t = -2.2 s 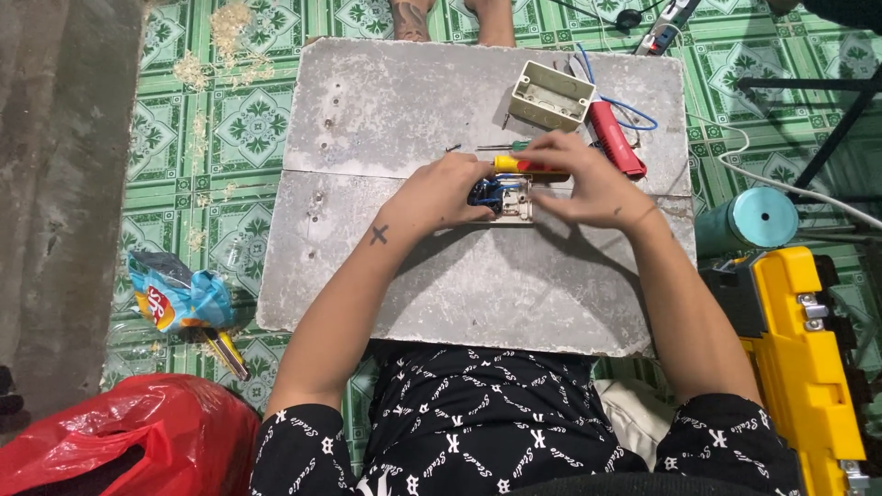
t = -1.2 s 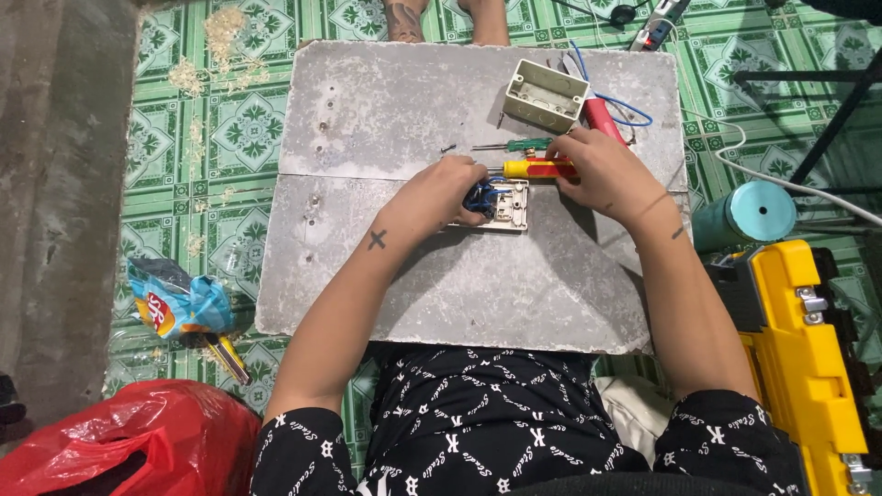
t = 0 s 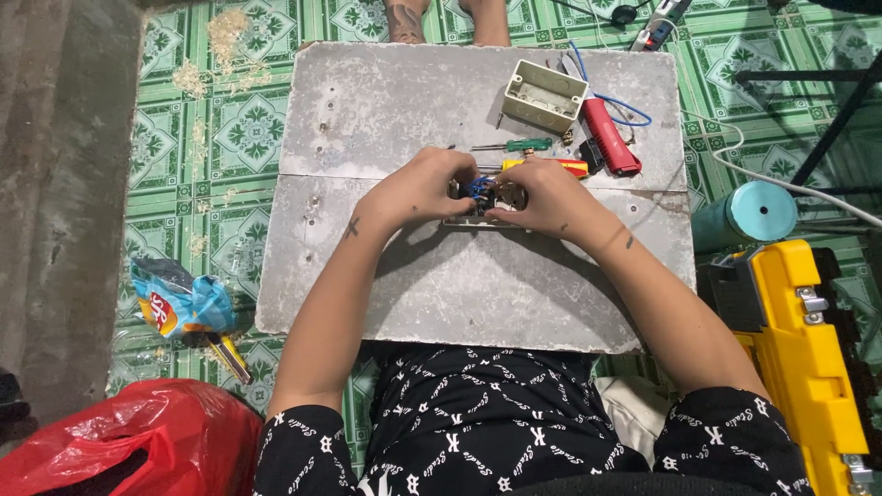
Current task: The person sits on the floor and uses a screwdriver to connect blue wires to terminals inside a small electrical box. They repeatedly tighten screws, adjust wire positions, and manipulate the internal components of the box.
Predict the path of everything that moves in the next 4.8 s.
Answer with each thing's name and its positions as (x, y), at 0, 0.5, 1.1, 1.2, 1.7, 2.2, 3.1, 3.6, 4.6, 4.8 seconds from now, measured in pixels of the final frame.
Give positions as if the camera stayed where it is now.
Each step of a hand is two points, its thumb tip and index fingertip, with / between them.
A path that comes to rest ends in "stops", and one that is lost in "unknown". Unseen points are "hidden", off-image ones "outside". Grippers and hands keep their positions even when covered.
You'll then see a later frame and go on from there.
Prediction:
black switch module with blue wires: (466, 189) (439, 150) (425, 143) (427, 144) (429, 145) (443, 141) (469, 149) (490, 166) (491, 163) (496, 159)
plain black switch module: (492, 197) (488, 200) (492, 196) (498, 193) (513, 184) (543, 197) (557, 204) hidden hidden hidden
left hand: (465, 203)/(473, 180) (442, 168)/(453, 133) (425, 158)/(432, 97) (426, 159)/(434, 100) (427, 173)/(437, 104) (454, 163)/(453, 88) (474, 157)/(475, 98) (495, 185)/(502, 126) (494, 184)/(499, 160) (499, 181)/(501, 147)
right hand: (493, 215)/(496, 186) (495, 213)/(490, 180) (496, 216)/(492, 179) (498, 212)/(495, 174) (514, 205)/(501, 164) (542, 214)/(537, 180) (548, 203)/(552, 175) (502, 183)/(497, 168) (504, 171)/(498, 165) (510, 167)/(502, 160)

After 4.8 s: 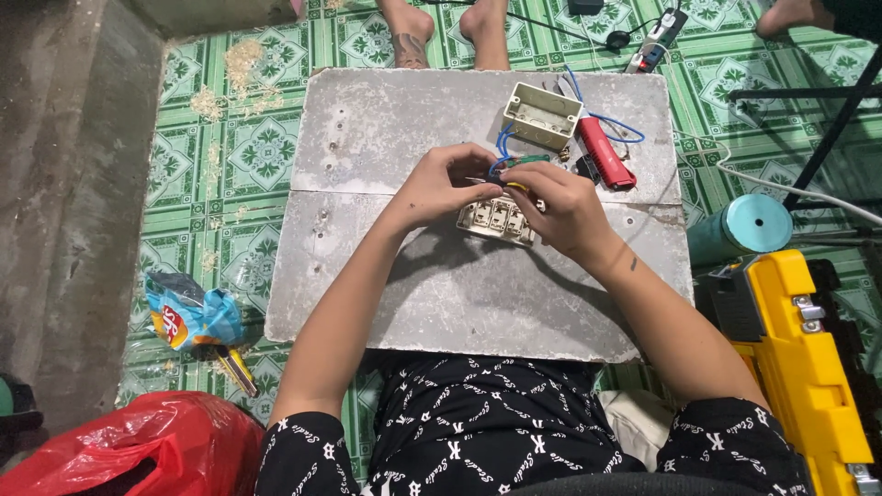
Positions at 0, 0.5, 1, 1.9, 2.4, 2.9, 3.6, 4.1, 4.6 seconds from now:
black switch module with blue wires: (496, 176) (501, 170) (498, 172) (495, 167) (492, 158) (495, 167) (499, 168) (495, 170) (471, 141)
left hand: (499, 197)/(501, 166) (504, 194)/(502, 154) (506, 192)/(505, 138) (497, 167)/(506, 143) (491, 175)/(501, 133) (493, 190)/(504, 138) (494, 189)/(510, 139) (492, 186)/(508, 140) (473, 157)/(480, 113)
right hand: (509, 184)/(502, 177) (513, 180)/(510, 172) (523, 170)/(526, 154) (510, 190)/(521, 166) (506, 191)/(508, 179) (525, 171)/(522, 167) (527, 174)/(523, 169) (533, 176)/(527, 172) (543, 166)/(545, 142)

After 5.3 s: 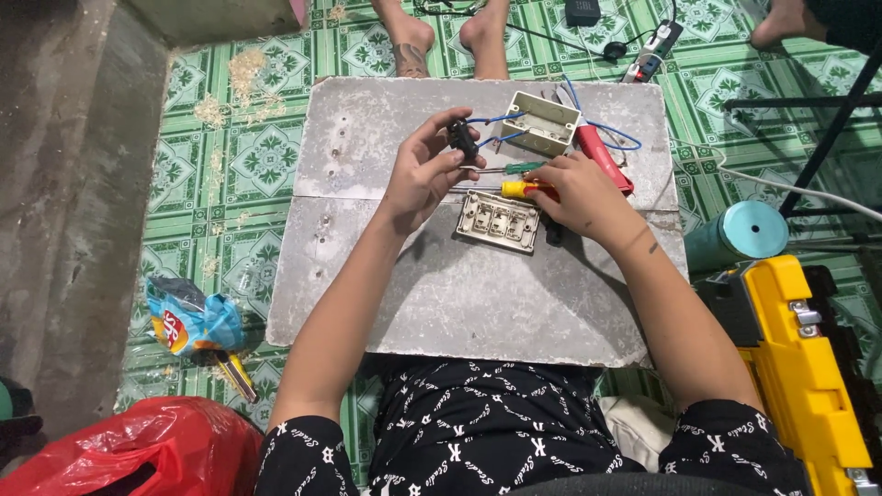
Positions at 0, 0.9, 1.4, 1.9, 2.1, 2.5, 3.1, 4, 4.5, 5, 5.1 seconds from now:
yellow and red screwdriver: (515, 189) (512, 183) (514, 172) (553, 153) (547, 151) (540, 158) (538, 159) stops
black switch module with blue wires: (463, 139) (459, 136) (454, 134) (438, 131) (443, 141) (451, 148) stops
left hand: (461, 151)/(466, 110) (451, 130)/(460, 99) (449, 128)/(457, 103) (427, 117)/(448, 99) (432, 122)/(457, 112) (440, 134)/(466, 129) stops
right hand: (534, 196)/(531, 180) (530, 196)/(527, 172) (535, 185)/(530, 158) (571, 167)/(573, 138) (564, 167)/(567, 139) (556, 171)/(560, 143) (558, 172)/(559, 146) (554, 173)/(547, 147) (548, 177)/(542, 147) (549, 174)/(547, 145) (552, 179)/(551, 146)

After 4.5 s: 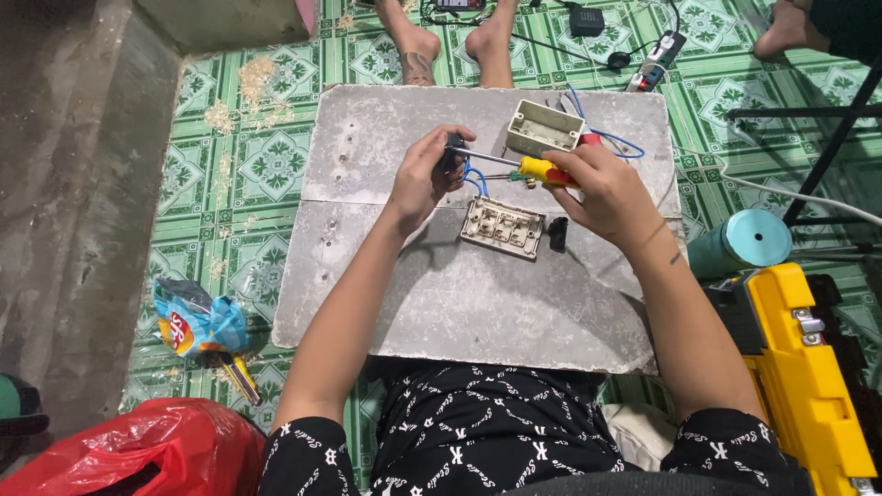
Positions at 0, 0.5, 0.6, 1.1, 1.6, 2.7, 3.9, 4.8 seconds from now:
left hand: (442, 133)/(471, 134) (443, 134)/(474, 136) (444, 134)/(474, 136) (442, 132)/(473, 136) (442, 133)/(472, 139) (448, 134)/(477, 142) (448, 134)/(477, 142) (450, 149)/(478, 138)

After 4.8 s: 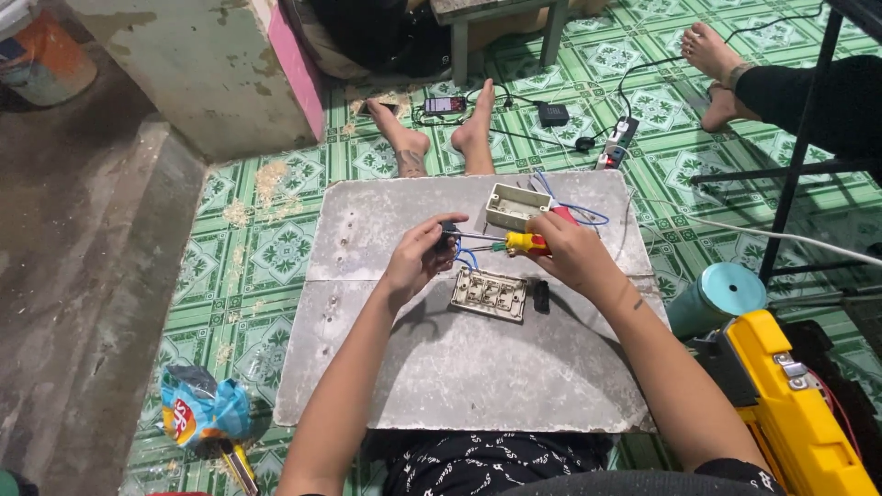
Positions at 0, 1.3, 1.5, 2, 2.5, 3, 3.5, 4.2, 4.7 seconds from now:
black switch module with blue wires: (445, 236) (443, 240) (442, 239) (443, 239) (443, 240) (442, 240) (435, 237) (451, 244) (463, 255)
left hand: (439, 226)/(462, 216) (436, 234)/(459, 225) (436, 232)/(458, 225) (436, 233)/(459, 225) (436, 234)/(458, 225) (435, 235)/(458, 224) (434, 232)/(454, 222) (460, 272)/(469, 259) (473, 269)/(471, 271)

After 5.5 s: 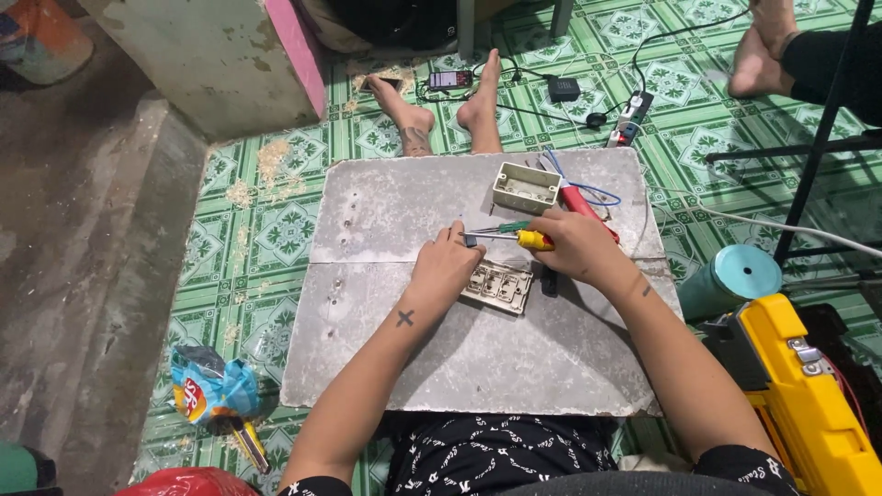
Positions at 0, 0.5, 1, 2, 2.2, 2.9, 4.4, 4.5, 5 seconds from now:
yellow and red screwdriver: (529, 238) (531, 238) (514, 290) (515, 268) (502, 300) (514, 241) hidden hidden hidden
black switch module with blue wires: (469, 240) (469, 239) (449, 225) (422, 203) (415, 204) (410, 202) (488, 232) stops
left hand: (478, 250)/(475, 254) (481, 250)/(477, 253) (453, 239)/(457, 239) (428, 197)/(437, 182) (424, 194)/(430, 185) (408, 191)/(427, 183) (487, 241)/(499, 212) (489, 241)/(502, 212) (490, 242)/(492, 190)
right hand: (539, 255)/(527, 232) (540, 255)/(528, 231) (516, 313)/(508, 281) (524, 282)/(507, 254) (516, 306)/(499, 292) (529, 262)/(516, 236) (517, 233)/(505, 214) (517, 235)/(503, 218) (512, 243)/(508, 223)

